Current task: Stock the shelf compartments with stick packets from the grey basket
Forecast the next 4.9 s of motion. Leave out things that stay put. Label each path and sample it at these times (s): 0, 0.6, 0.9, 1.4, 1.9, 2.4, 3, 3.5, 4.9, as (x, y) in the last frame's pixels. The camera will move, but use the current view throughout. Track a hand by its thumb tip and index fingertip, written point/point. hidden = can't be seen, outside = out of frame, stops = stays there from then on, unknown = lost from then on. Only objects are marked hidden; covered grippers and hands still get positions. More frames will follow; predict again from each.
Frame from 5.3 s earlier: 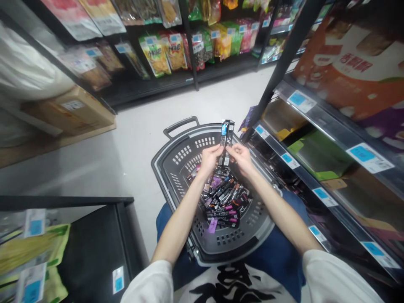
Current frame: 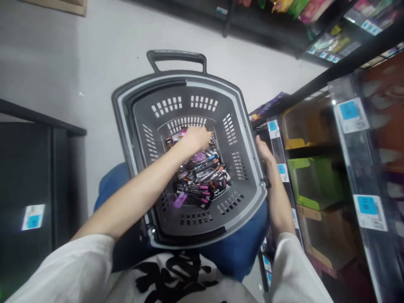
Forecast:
black and pink stick packet: hidden hidden hidden hidden (235, 137) (243, 137) (239, 133) stops
left hand: (207, 140)/(209, 137) (217, 164)/(219, 162) (214, 184)/(219, 186) (215, 199)/(216, 193) (239, 142)/(230, 136) (244, 138)/(237, 131) (240, 132)/(235, 128) (245, 129)/(240, 130) (240, 129)/(239, 130)
right hand: (259, 132)/(248, 140) (243, 149)/(244, 140) (243, 156)/(252, 138) (251, 151)/(255, 139) (247, 136)/(245, 138) (241, 140)/(245, 138) (242, 136)/(244, 131) (246, 138)/(247, 133) (244, 135)/(244, 136)

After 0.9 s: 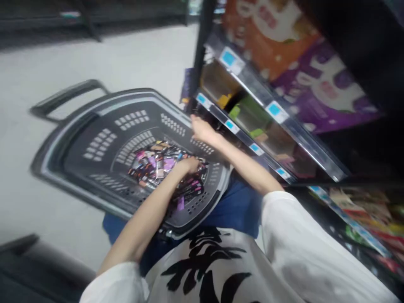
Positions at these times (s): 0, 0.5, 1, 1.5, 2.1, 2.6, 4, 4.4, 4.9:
left hand: (196, 172)/(201, 170) (205, 180)/(202, 177) (183, 129)/(174, 129) (182, 124)/(176, 122) (177, 121)/(173, 121) (177, 117)/(177, 120) (176, 120)/(176, 120) (174, 118)/(173, 118) (180, 121)/(177, 118)
right hand: (198, 137)/(194, 119) (198, 129)/(195, 119) (184, 121)/(187, 123) (182, 127)/(186, 123) (181, 123)/(182, 119) (184, 123)/(185, 119) (182, 121)/(184, 122) (182, 121)/(183, 122) (184, 119)/(187, 121)

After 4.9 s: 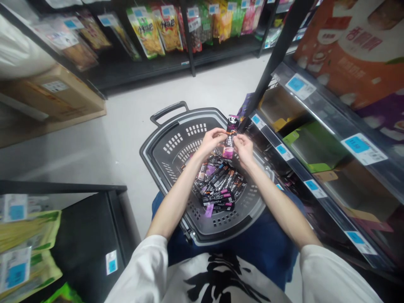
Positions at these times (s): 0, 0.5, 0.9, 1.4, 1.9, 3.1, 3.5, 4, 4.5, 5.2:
black and pink stick packet: (230, 137) (230, 137) (227, 130) (232, 129) (230, 135) (233, 139) (233, 139) (231, 138) (227, 137) (238, 141)
left hand: (228, 137)/(227, 133) (226, 137)/(224, 134) (224, 131)/(220, 129) (229, 132)/(227, 127) (228, 134)/(226, 129) (221, 135)/(221, 129) (221, 135)/(221, 130) (220, 134)/(220, 130) (230, 141)/(231, 135) (231, 150)/(230, 140)
right hand: (232, 135)/(234, 138) (234, 134)/(235, 137) (233, 134)/(223, 140) (228, 142)/(229, 135) (230, 137)/(231, 143) (222, 145)/(226, 142) (222, 145)/(227, 141) (221, 144)/(224, 145) (233, 136)/(231, 135) (248, 130)/(231, 131)

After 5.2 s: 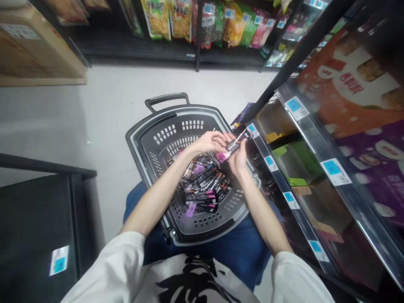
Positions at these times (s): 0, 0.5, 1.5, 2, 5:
black and pink stick packet: (234, 145) (231, 146) (225, 126) (228, 135) hidden
left hand: (226, 153)/(226, 142) (226, 160)/(224, 153) (227, 143)/(220, 137) (223, 144)/(223, 135) (223, 166)/(223, 159)
right hand: (245, 137)/(229, 134) (240, 136)/(224, 135) (230, 141)/(227, 142) (227, 146)/(226, 145) (218, 172)/(221, 163)

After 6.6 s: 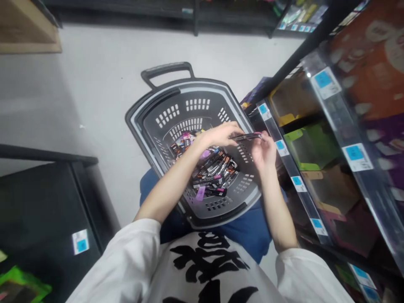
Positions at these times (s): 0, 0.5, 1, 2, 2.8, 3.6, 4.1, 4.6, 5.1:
black and pink stick packet: (246, 136) (251, 120) (249, 125) (248, 128) (246, 130) (250, 126) (252, 128) (257, 127) (257, 131)
left hand: (238, 145)/(245, 135) (243, 132)/(245, 125) (244, 129)/(241, 131) (245, 129)/(243, 130) (243, 128)/(240, 129) (243, 139)/(245, 130) (240, 138)/(243, 129) (241, 140)/(241, 136) (250, 141)/(244, 143)
right hand: (261, 134)/(264, 134) (248, 133)/(248, 134) (247, 133)/(248, 134) (250, 132)/(250, 135) (247, 134)/(247, 135) (250, 131)/(250, 134) (246, 132)/(248, 132) (255, 129)/(255, 135) (253, 133)/(261, 141)

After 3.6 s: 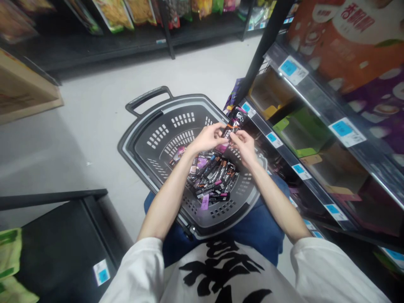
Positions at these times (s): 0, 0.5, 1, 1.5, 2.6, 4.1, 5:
left hand: (228, 142)/(228, 133) (225, 142)/(226, 132) (227, 143)/(226, 139) (233, 142)/(230, 145) (231, 142)/(227, 147) (224, 124)/(215, 120) (226, 131)/(226, 138)
right hand: (230, 133)/(233, 136) (227, 135)/(231, 134) (235, 130)/(239, 135) (233, 135)/(245, 139) (238, 131)/(241, 132) (225, 139)/(230, 139) (230, 138)/(237, 134)

